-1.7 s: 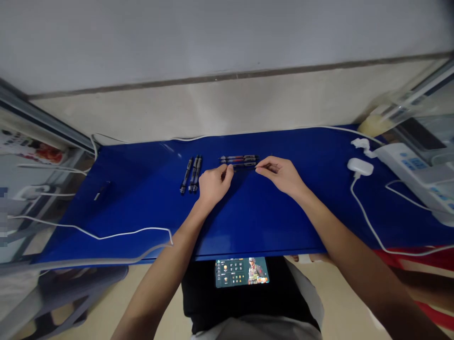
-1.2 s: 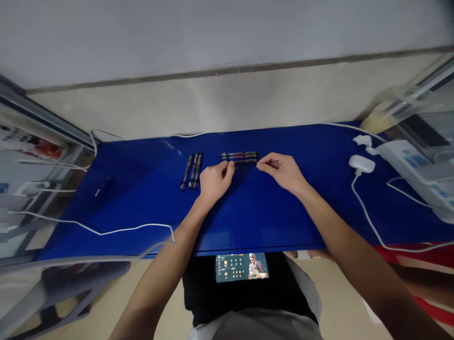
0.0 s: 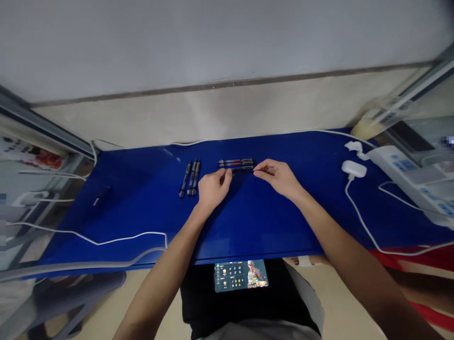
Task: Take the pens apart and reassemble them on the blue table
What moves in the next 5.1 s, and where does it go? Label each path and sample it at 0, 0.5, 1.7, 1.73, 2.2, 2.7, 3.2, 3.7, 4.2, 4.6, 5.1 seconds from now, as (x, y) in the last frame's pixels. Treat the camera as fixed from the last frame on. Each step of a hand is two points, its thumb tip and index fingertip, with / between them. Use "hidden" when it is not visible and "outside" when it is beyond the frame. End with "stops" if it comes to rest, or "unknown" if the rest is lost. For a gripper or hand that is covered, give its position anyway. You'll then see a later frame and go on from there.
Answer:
black gel pen: (229, 172) (228, 172) (230, 180) (230, 180) (230, 181) (228, 180) (228, 180) (232, 180) (241, 180) stops
dark pen grip section: hidden hidden (273, 168) (273, 168) (267, 169) (273, 162) (260, 168) (255, 172) (252, 179) (252, 182) hidden
left hand: (229, 170)/(225, 184) (229, 170)/(225, 184) (243, 176)/(225, 189) (243, 176)/(225, 189) (243, 177)/(225, 189) (241, 175)/(225, 188) (241, 174)/(226, 188) (243, 177)/(229, 188) (244, 182)/(244, 180) (245, 183)/(242, 185) (242, 181)/(241, 184)
right hand: (254, 172)/(254, 173) (254, 170)/(255, 176) (266, 166)/(267, 165) (266, 167)/(268, 166) (267, 173)/(262, 170) (269, 164)/(271, 160) (263, 168)/(262, 166) (259, 172)/(257, 170) (251, 175)/(254, 184) (250, 176)/(256, 189) (250, 178)/(250, 183)

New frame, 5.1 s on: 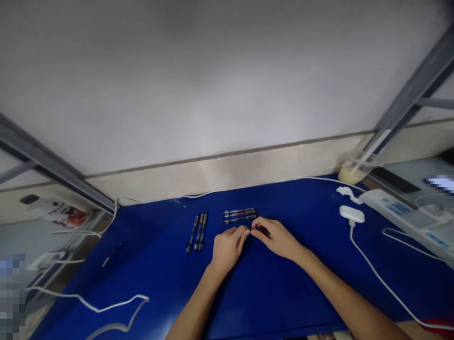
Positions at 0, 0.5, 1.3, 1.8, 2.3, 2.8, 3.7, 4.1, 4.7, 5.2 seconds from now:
black gel pen: (248, 231) (248, 231) (235, 230) (256, 229) (268, 224) (264, 227) stops
left hand: (247, 232)/(246, 235) (248, 233)/(249, 233) (232, 218)/(235, 222) (250, 231)/(252, 228) (262, 240)/(266, 245) (238, 217)/(263, 237) stops
right hand: (253, 230)/(254, 235) (253, 229)/(256, 235) (246, 237)/(241, 226) (268, 207)/(264, 217) (277, 205)/(275, 224) (278, 205)/(280, 220) stops

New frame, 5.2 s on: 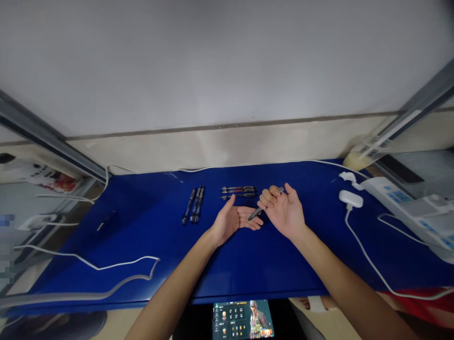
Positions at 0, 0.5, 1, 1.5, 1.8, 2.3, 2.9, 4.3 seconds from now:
black gel pen: (265, 206) (265, 205) (266, 204) (263, 204) (248, 198) (220, 203) (211, 207) (211, 207)
left hand: (234, 194)/(260, 214) (234, 194)/(260, 214) (234, 193)/(259, 213) (239, 197)/(257, 208) (232, 194)/(236, 195) (225, 190)/(225, 189) (214, 229)/(214, 226) (217, 335)/(217, 305)
right hand: (281, 184)/(281, 198) (282, 184)/(282, 197) (283, 183)/(282, 197) (287, 180)/(279, 196) (263, 201)/(250, 193) (238, 226)/(228, 210) (245, 215)/(236, 206) (244, 213)/(238, 207)

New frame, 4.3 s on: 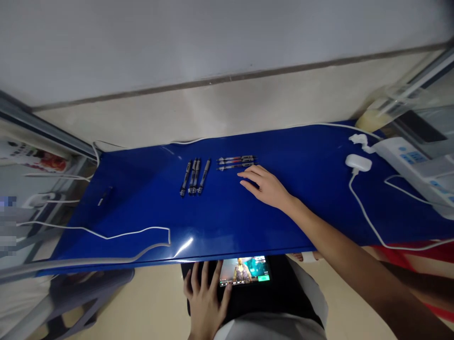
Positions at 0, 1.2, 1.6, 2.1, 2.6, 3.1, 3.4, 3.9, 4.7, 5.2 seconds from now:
black gel pen: (236, 166) (236, 166) (236, 166) (241, 166) (239, 170) (242, 172) stops
left hand: (222, 281)/(221, 260) (223, 282)/(221, 259) (223, 291)/(225, 287) (241, 172)/(241, 168) (238, 172)/(237, 170) (244, 175)/(245, 170) stops
right hand: (243, 182)/(237, 177) (243, 183)/(236, 177) (247, 176)/(238, 166) (248, 175)/(239, 168) (249, 174)/(242, 171) (251, 177)/(245, 170) (251, 177)/(247, 176) (254, 167)/(257, 178) (252, 172)/(248, 165) (252, 171)/(247, 164)

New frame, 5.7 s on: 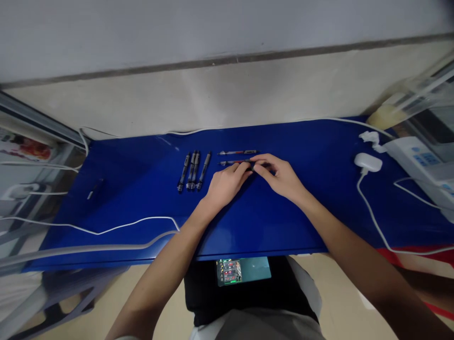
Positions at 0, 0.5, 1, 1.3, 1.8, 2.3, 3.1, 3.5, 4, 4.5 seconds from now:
black gel pen: (245, 169) (242, 169) (236, 172) (235, 172) (228, 163) (230, 164) (239, 177) (242, 177) stops
dark pen grip section: (258, 166) (261, 165) (273, 157) (269, 160) (279, 155) (268, 158) stops
left hand: (250, 174)/(249, 169) (251, 171)/(242, 174) (250, 165)/(234, 183) (247, 164)/(233, 182) (235, 158)/(236, 158) (239, 160)/(238, 162) (251, 172)/(243, 182) (255, 173)/(244, 183) (255, 174)/(244, 183) (256, 175)/(250, 177)
right hand: (256, 168)/(251, 162) (259, 165)/(256, 157) (279, 147)/(271, 148) (270, 154)/(265, 156) (277, 156)/(275, 155) (272, 178)/(273, 179) (267, 169)/(266, 165) (262, 168)/(257, 168) (260, 168)/(259, 171) (257, 169)/(256, 174)

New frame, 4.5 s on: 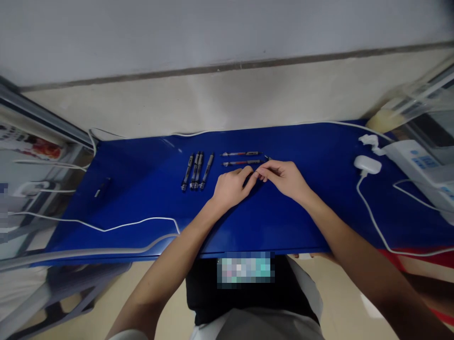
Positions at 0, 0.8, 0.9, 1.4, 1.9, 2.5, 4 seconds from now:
black gel pen: (245, 177) (243, 174) (243, 174) (244, 175) (247, 172) (232, 169) (230, 167)
left hand: (257, 175)/(251, 178) (253, 171)/(251, 171) (253, 172)/(251, 171) (253, 172)/(251, 172) (251, 178)/(258, 173) (243, 161)/(230, 177) (238, 158)/(228, 176)
right hand: (258, 170)/(257, 174) (266, 163)/(261, 160) (265, 164)/(258, 164) (259, 168)/(261, 177) (258, 167)/(260, 177) (270, 158)/(268, 170) (267, 161)/(266, 163)

